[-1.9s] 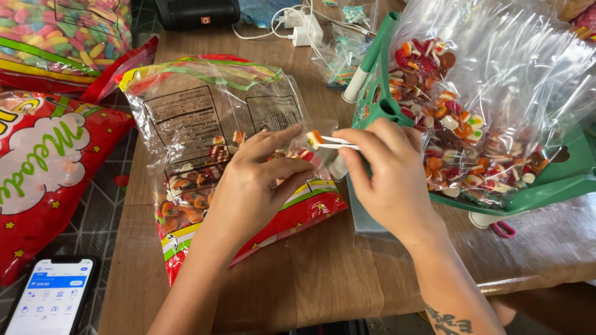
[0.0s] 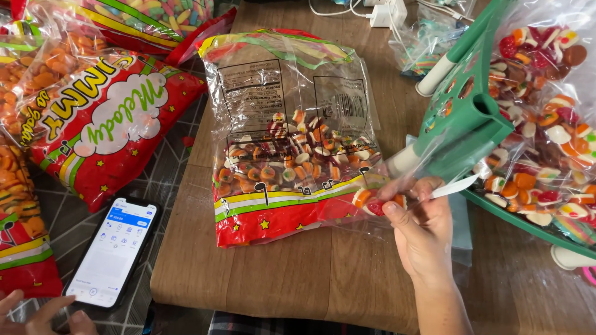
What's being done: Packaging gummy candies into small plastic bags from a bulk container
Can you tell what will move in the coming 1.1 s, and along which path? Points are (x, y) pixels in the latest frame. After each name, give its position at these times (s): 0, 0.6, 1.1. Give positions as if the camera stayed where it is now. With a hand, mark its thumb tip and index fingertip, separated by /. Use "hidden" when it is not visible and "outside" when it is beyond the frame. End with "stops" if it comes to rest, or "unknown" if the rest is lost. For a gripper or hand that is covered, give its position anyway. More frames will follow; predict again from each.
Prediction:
left hand: (72, 305)/(67, 299) (100, 292)/(100, 270) (109, 283)/(110, 264)

